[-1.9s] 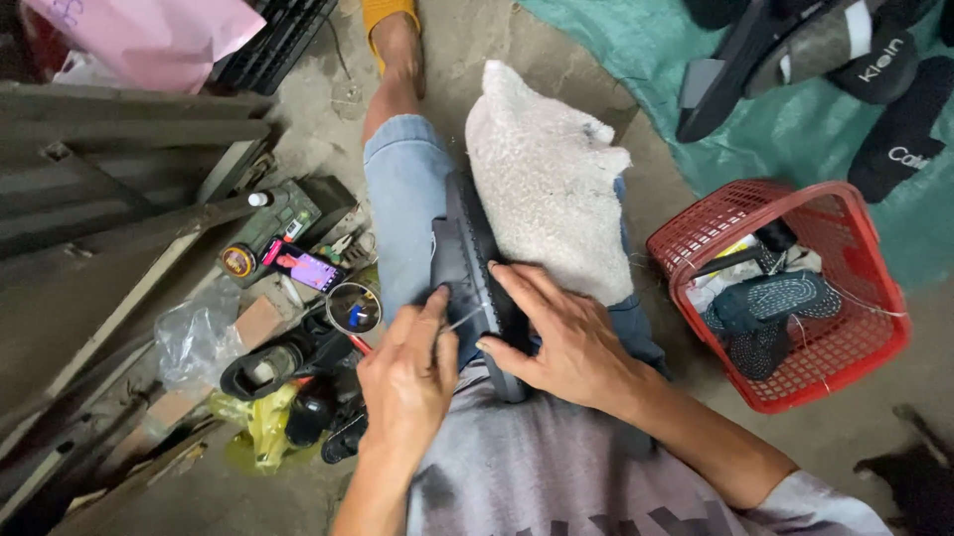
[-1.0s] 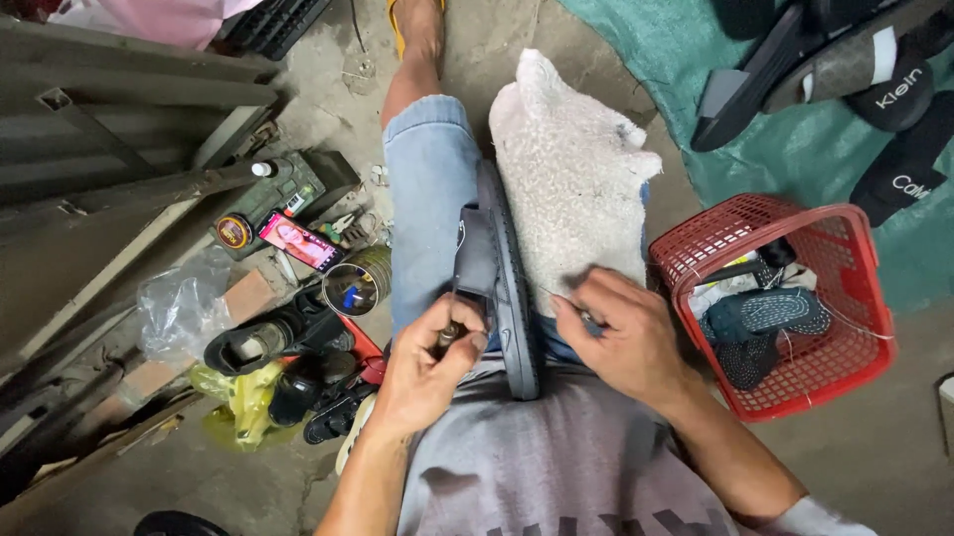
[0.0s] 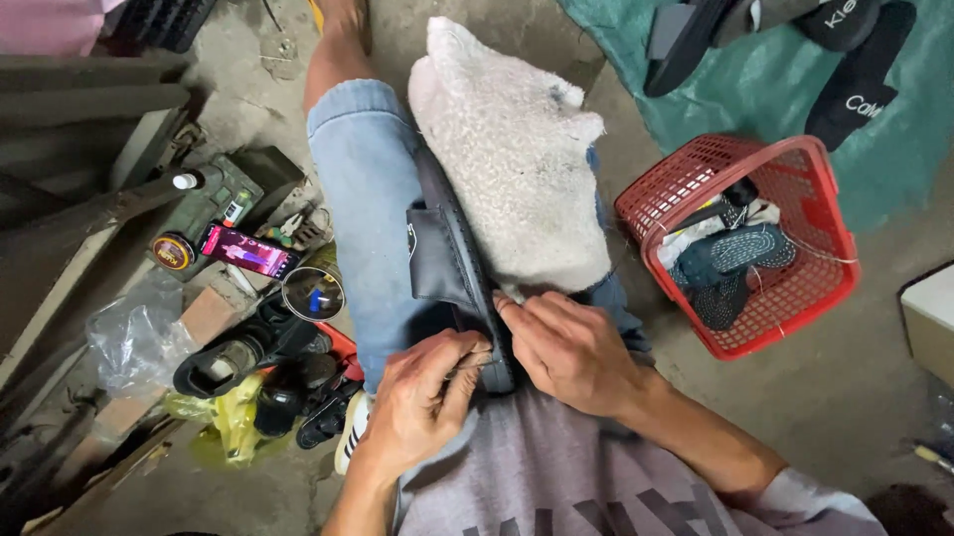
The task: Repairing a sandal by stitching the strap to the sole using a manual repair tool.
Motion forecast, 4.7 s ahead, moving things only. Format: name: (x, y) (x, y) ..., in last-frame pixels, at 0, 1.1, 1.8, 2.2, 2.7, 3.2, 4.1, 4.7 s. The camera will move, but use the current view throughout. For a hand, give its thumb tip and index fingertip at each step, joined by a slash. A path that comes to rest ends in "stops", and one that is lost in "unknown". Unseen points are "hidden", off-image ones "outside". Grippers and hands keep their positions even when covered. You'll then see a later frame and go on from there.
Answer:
black slide sandal: (458, 265) (457, 249) (457, 247) (461, 245) (462, 247) (464, 244) (476, 244) (466, 313)
stitching awl: (452, 375) (434, 314) (443, 308) (456, 296) hidden hidden hidden (434, 332)
left hand: (478, 364)/(483, 349) (402, 367)/(431, 316) (409, 375)/(435, 315) (410, 367)/(442, 300) (413, 356)/(455, 290) (418, 336)/(460, 280) (450, 305)/(492, 277) (425, 339)/(431, 322)
right hand: (517, 327)/(498, 298) (466, 347)/(500, 269) (472, 344)/(504, 267) (479, 341)/(506, 266) (481, 339)/(506, 269) (485, 338)/(503, 272) (499, 331)/(514, 272) (730, 198)/(752, 183)

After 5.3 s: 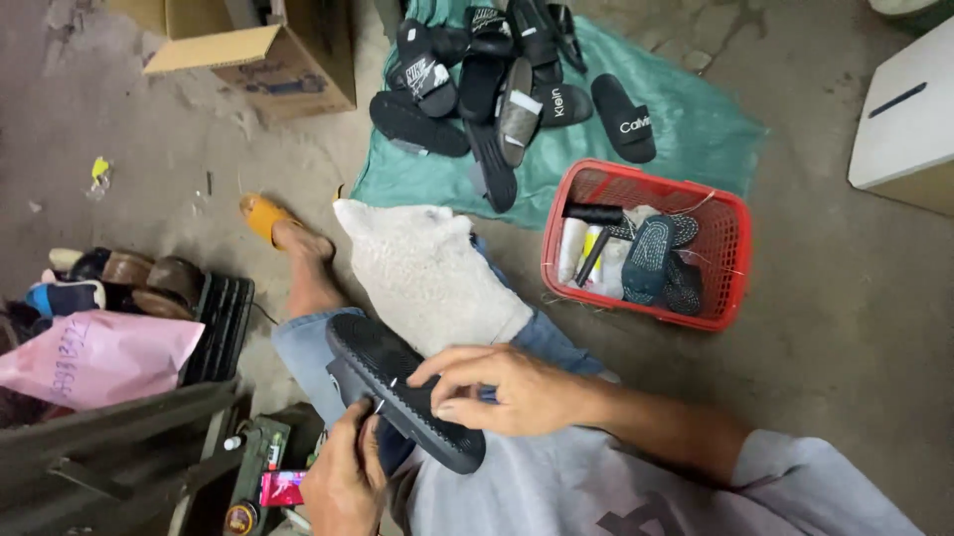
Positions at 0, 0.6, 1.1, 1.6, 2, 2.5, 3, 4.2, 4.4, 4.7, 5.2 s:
black slide sandal: (402, 392) (401, 386) (406, 348) (442, 341) (435, 339) (389, 347) (342, 310) (382, 323) stops
stitching awl: (374, 411) (376, 395) (390, 396) (402, 396) (411, 396) (357, 424) (358, 411) (379, 414) (344, 392) (340, 390) (368, 371)
black thread: (455, 348) (415, 372) hidden hidden hidden hidden (360, 335) (387, 347) (377, 344) (380, 343) (389, 349)
left hand: (371, 427)/(360, 405) (376, 407)/(365, 388) (422, 387)/(411, 386) (422, 367)/(429, 358) (436, 380)/(386, 397) (378, 401)/(373, 418) (380, 385)/(374, 376) (385, 387)/(394, 386) (369, 371)/(368, 384) (357, 370)/(356, 369) (368, 353)/(370, 335)
right hand: (450, 412)/(444, 412) (409, 373)/(391, 363) (445, 354)/(404, 354) (471, 360)/(487, 363) (478, 350)/(439, 351) (448, 352)/(429, 346) (413, 327)/(423, 348) (421, 393)/(398, 318) (422, 396)/(401, 320) (418, 393)/(401, 325) (416, 383)/(400, 323)

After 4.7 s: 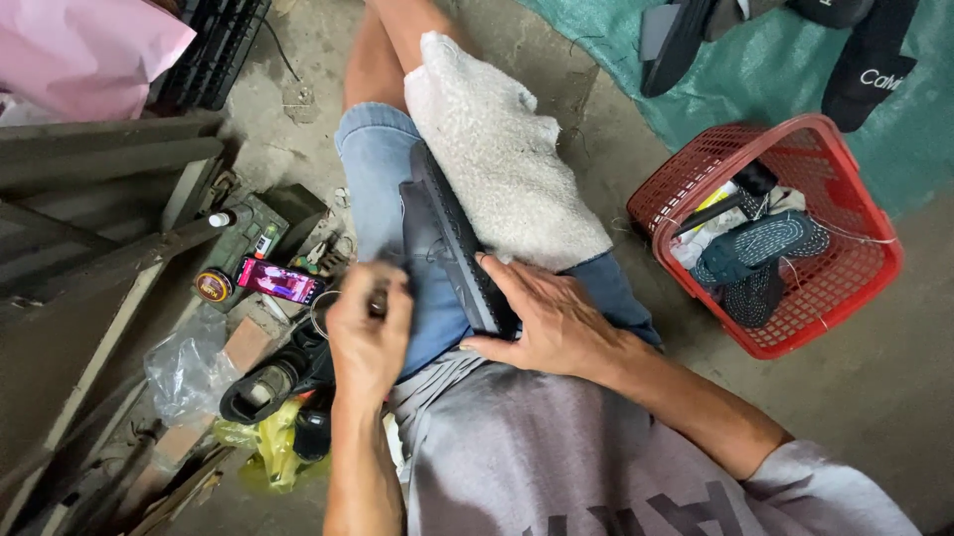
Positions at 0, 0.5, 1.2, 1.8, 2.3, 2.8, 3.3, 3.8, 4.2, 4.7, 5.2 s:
black slide sandal: (452, 241) (449, 239) (452, 244) (443, 238) (440, 230) (443, 235) (453, 217) stops
stitching awl: (377, 301) (418, 294) (417, 328) (449, 321) (446, 324) (456, 320) (442, 278) (441, 269) (448, 265) hidden hidden
black thread: (435, 255) (443, 264) (562, 241) (566, 230) (564, 223) (581, 241) stops
left hand: (402, 283)/(403, 283) (423, 270)/(432, 248) (450, 309)/(452, 305) (455, 294)/(461, 294) (452, 297)/(460, 297) (458, 294)/(463, 295) (431, 319)/(431, 280) (414, 315)/(433, 274) (408, 324)/(434, 270) (409, 317)/(449, 262) (420, 311)/(453, 258)
right hand: (469, 342)/(472, 251) (475, 337)/(477, 253) (664, 212)/(677, 204) (498, 261)/(473, 251) (532, 284)/(525, 299) (471, 348)/(474, 264) (462, 306)/(494, 231) (472, 295)/(498, 237) (474, 295)/(496, 237) (484, 299)/(494, 243) (485, 297)/(493, 243)

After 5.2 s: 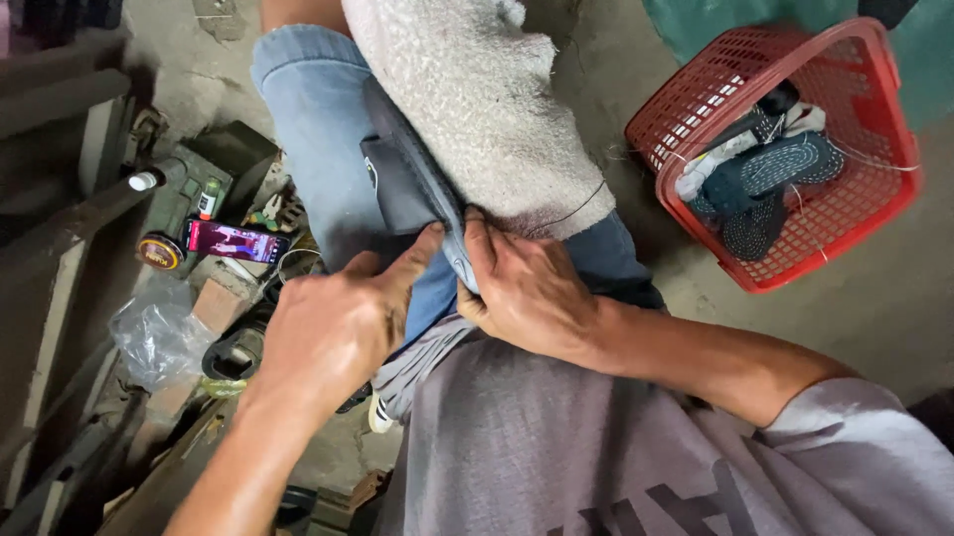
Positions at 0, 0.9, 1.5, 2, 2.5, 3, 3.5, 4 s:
black slide sandal: (417, 182) (412, 194) (410, 185) (406, 244) (416, 224) (421, 220) stops
stitching awl: hidden hidden hidden (386, 269) (388, 250) (389, 250) (390, 249) (369, 266)
black thread: (575, 208) (575, 208) (575, 208) (575, 208) (502, 148) (456, 213) (560, 156) (575, 151)
left hand: (391, 298)/(425, 231) (378, 293)/(423, 243) (398, 243)/(445, 230) (387, 280)/(361, 270) (382, 260)/(369, 262) (398, 270)/(382, 254) (401, 261)/(387, 260) (403, 258)/(354, 296)
right hand: (467, 273)/(473, 209) (469, 286)/(468, 216) (463, 277)/(463, 226) (439, 316)/(441, 265) (564, 97)/(591, 120) (469, 238)/(467, 225) (458, 226)/(441, 227) (453, 223)/(386, 201)

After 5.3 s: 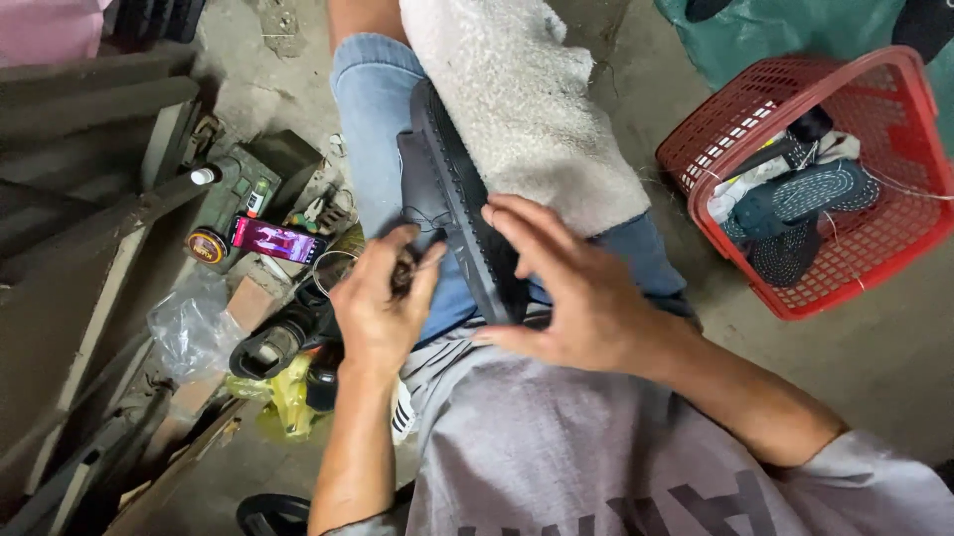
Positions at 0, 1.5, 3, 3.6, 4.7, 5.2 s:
black slide sandal: (459, 201) (452, 198) (452, 199) (450, 200) (447, 186) (455, 186)
stitching awl: (404, 270) (394, 257) (429, 321) (437, 321) (442, 258) (465, 246)
black thread: (422, 220) (421, 225) (621, 195) hidden hidden hidden
left hand: (437, 243)/(419, 240) (438, 255)/(436, 272) (455, 298)/(452, 282) (444, 293)/(457, 260) (406, 306)/(427, 265) (404, 304)/(450, 248)
right hand: (484, 330)/(483, 225) (492, 253)/(476, 254) (493, 241)/(511, 243) (476, 331)/(506, 245) (479, 277)/(504, 221) (487, 280)/(508, 223)

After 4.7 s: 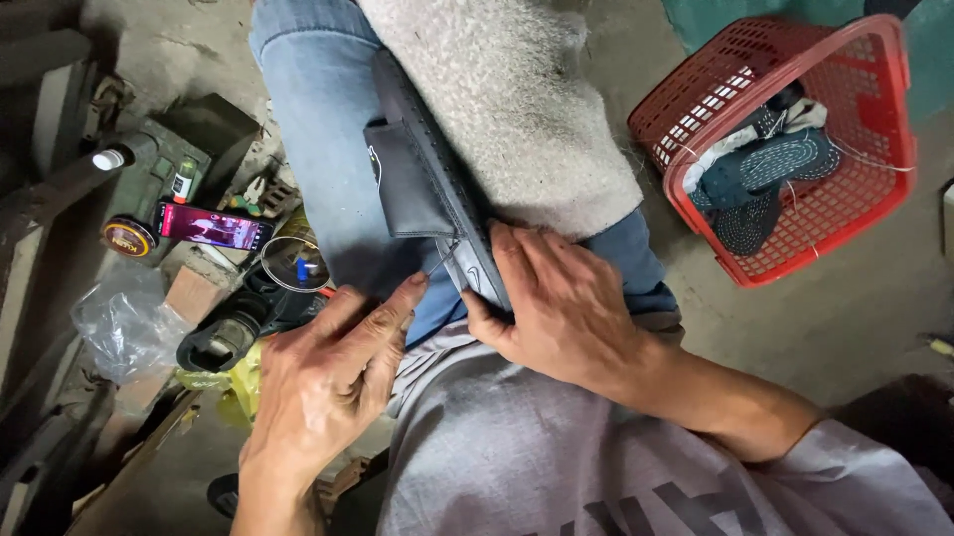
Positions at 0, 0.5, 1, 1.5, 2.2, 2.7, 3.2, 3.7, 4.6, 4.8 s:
black slide sandal: (432, 182) (442, 181) (442, 185) (437, 185) (424, 212) (427, 218) (410, 218) (435, 218) (443, 212) (443, 212)
stitching awl: (432, 270) (457, 252) hidden hidden (406, 260) (405, 259) (338, 295) (406, 274) (343, 309) (345, 311)
black thread: hidden hidden hidden hidden (486, 165) (588, 137) (471, 294) (511, 299) (566, 306) (584, 336)
left hand: (393, 325)/(417, 280) (390, 321)/(441, 257) (412, 300)/(457, 247) (424, 272)/(450, 248) (403, 274)/(398, 262) (404, 265)/(392, 272) (390, 274)/(381, 279) (431, 290)/(394, 280) (374, 295)/(387, 323) (390, 289)/(384, 271)
right hand: (472, 283)/(500, 222) (480, 286)/(504, 224) (487, 285)/(503, 231) (475, 293)/(497, 227) (525, 198)/(519, 163) (471, 245)/(464, 217) (497, 305)/(480, 300) (497, 270)/(459, 241) (580, 305)/(542, 305) (629, 373)/(601, 377)

